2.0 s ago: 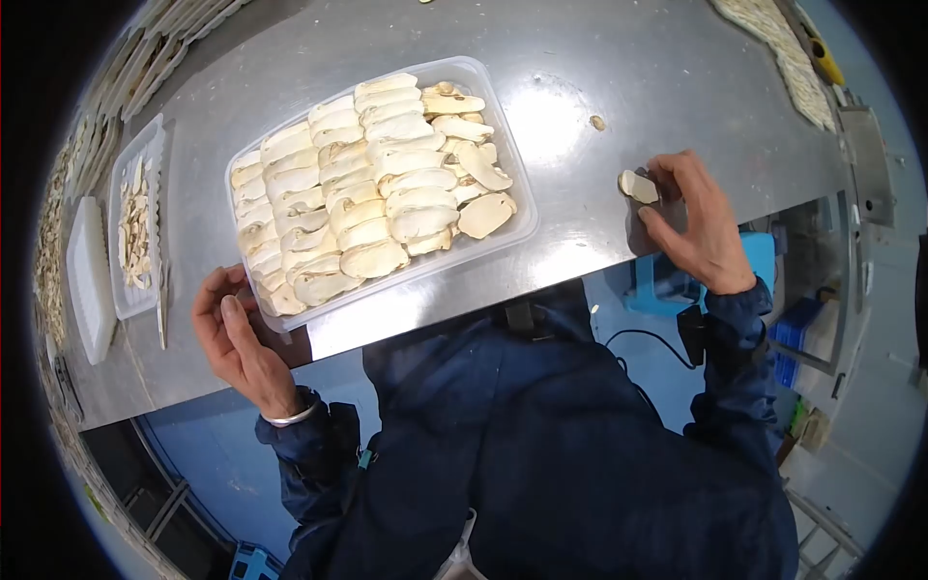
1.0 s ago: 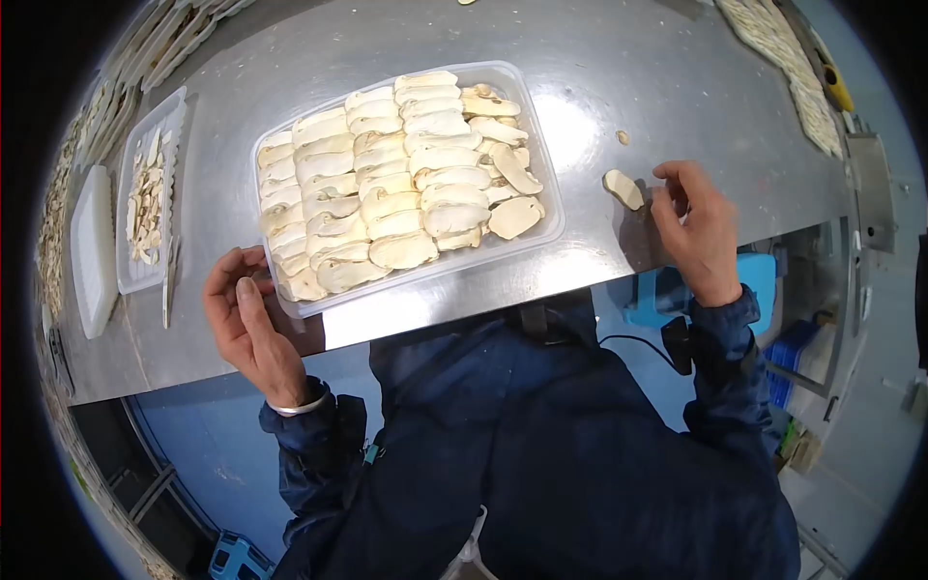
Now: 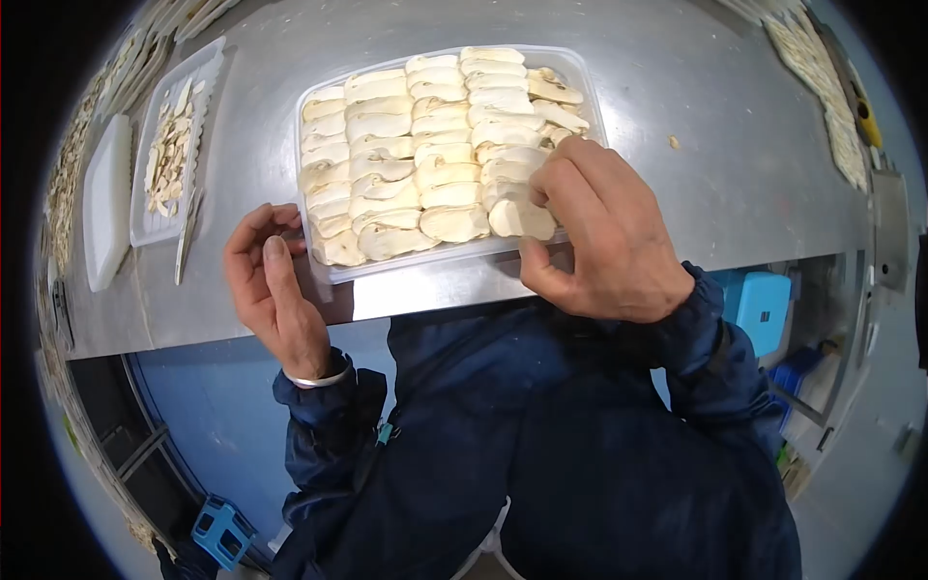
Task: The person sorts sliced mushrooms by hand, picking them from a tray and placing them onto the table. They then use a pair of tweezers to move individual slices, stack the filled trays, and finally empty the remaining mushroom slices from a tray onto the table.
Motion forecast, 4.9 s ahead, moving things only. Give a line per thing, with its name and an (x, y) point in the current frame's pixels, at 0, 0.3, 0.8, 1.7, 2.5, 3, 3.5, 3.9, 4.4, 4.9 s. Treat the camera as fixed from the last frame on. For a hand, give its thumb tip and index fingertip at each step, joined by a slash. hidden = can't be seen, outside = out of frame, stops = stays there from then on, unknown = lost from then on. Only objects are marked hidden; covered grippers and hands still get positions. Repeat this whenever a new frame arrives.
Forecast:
oval mushroom slice: (521, 219) (512, 218) (495, 190) stops
bunch of mushroom slices: hidden hidden outside outside (615, 43) stops
left hand: (269, 242)/(268, 210) (270, 242)/(266, 208) (270, 232)/(269, 200) (273, 250)/(254, 216) (273, 237)/(256, 205) (262, 231)/(248, 204) (257, 232)/(248, 208) (261, 232)/(254, 208) (268, 229)/(259, 204) (272, 229)/(258, 197)
right hand: (550, 232)/(561, 201) (538, 229)/(544, 198) (641, 196)/(634, 155) outside (742, 129)/(735, 103) (724, 186)/(731, 163) (723, 189)/(723, 182) (720, 206)/(725, 189) (720, 198)/(718, 183) (716, 182)/(713, 173)

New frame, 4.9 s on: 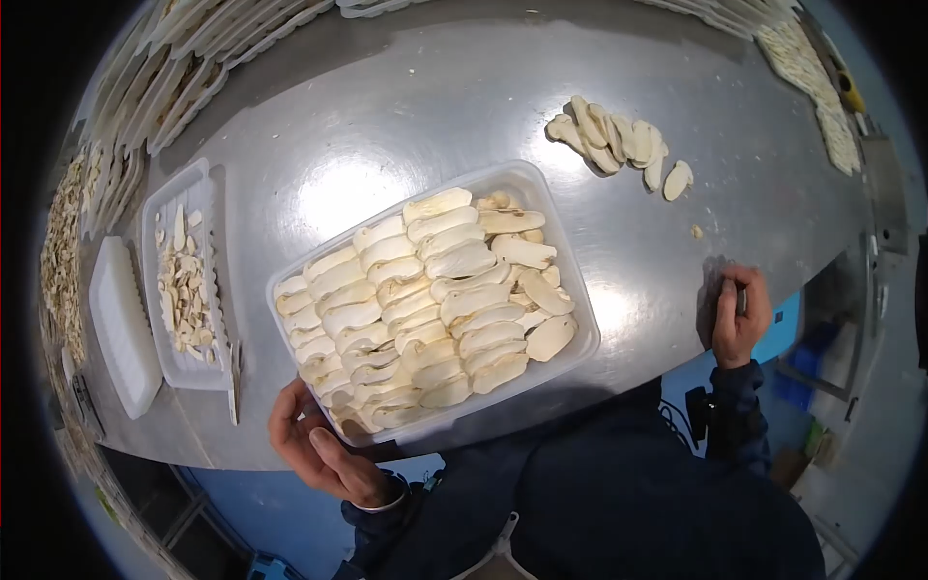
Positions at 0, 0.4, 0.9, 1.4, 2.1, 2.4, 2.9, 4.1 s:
bunch of mushroom slices: (616, 141) (616, 141) (616, 141) (627, 146) (703, 213) (703, 213) (703, 213) hidden
right hand: (733, 281)/(730, 273) (735, 282)/(731, 275) (741, 296)/(740, 288) (687, 215)/(671, 125) (776, 194)/(765, 171) (741, 226)/(741, 190) (749, 208)/(744, 184) (703, 288)/(702, 262)

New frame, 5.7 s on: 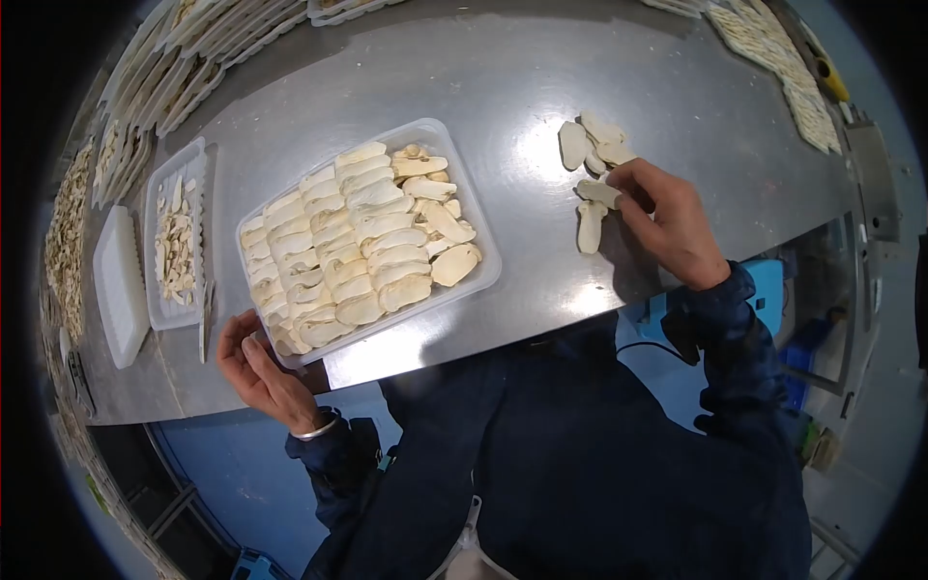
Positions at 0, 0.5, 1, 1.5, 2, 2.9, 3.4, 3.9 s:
oblong mushroom slice: (599, 193) (602, 196) (612, 195) (570, 150) (413, 136) stops
right hand: (625, 200)/(621, 185) (626, 213)/(627, 189) (627, 208)/(631, 189) (586, 164)/(590, 143) (433, 138)/(424, 121) (448, 110)/(430, 86) (635, 145)/(644, 124) (625, 114)/(623, 93)

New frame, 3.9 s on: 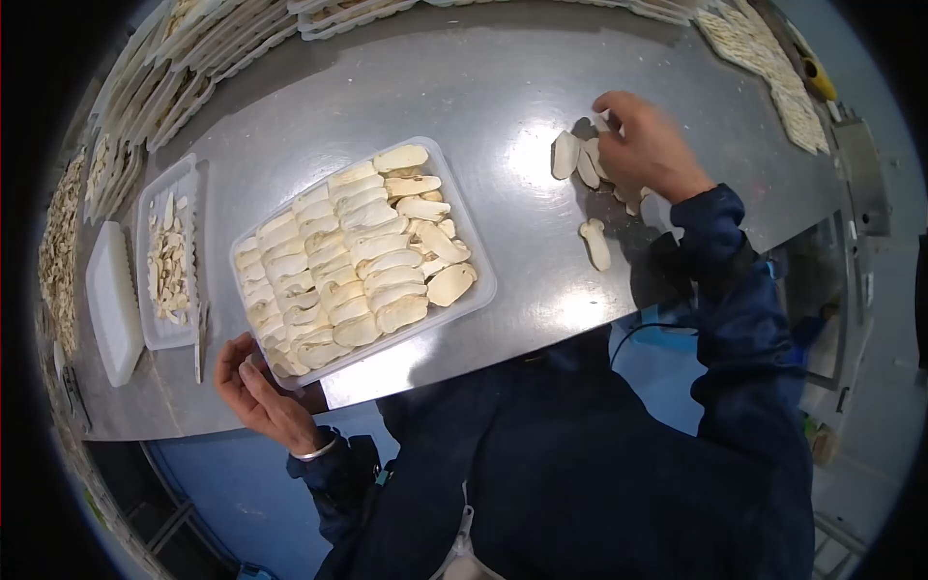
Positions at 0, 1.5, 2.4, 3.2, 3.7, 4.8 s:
pale mushroom slice: hidden (603, 156) (407, 172) stops
broad mushroom slice: (564, 155) (564, 155) hidden (562, 161) (546, 163) (552, 170)
right hand: (608, 133)/(607, 111) (617, 170)/(626, 155) (420, 181)/(409, 159) (598, 157)/(579, 137) (584, 169)/(576, 151) (634, 153)/(623, 134)

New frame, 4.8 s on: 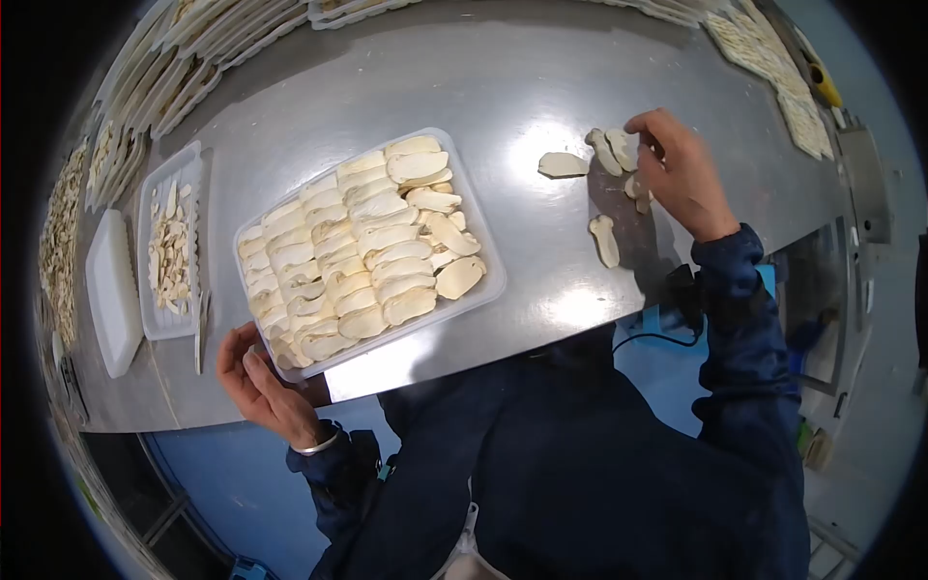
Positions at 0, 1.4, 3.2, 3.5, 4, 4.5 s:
broad mushroom slice: (563, 165) (551, 167) (419, 184) stops
right hand: (645, 152)/(634, 132) (573, 179)/(584, 166) (444, 192)/(437, 169) (446, 190)/(438, 166) (676, 149)/(678, 141) (620, 161)/(628, 147)

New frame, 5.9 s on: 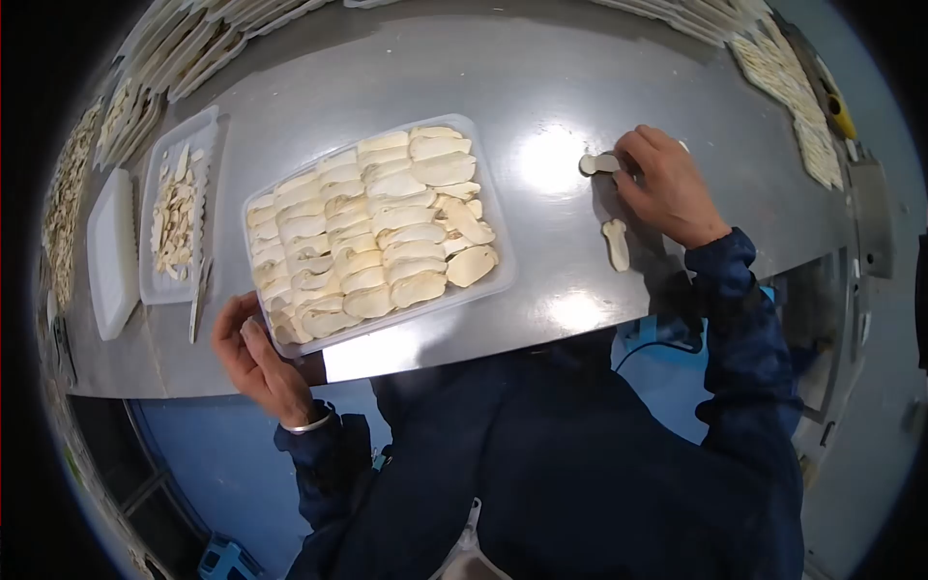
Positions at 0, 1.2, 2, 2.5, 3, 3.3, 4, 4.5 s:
narrow mushroom slice: (600, 164) (444, 176) stops
mushroom slice with flared cap: (616, 245) hidden (616, 243) (562, 208) (446, 196) stops
right hand: (626, 173)/(631, 160) (541, 161)/(548, 141) (646, 248)/(662, 240) (580, 228)/(591, 207) (472, 204)/(468, 181) (469, 203)/(466, 179) (696, 177)/(703, 163) (659, 173)/(674, 159)

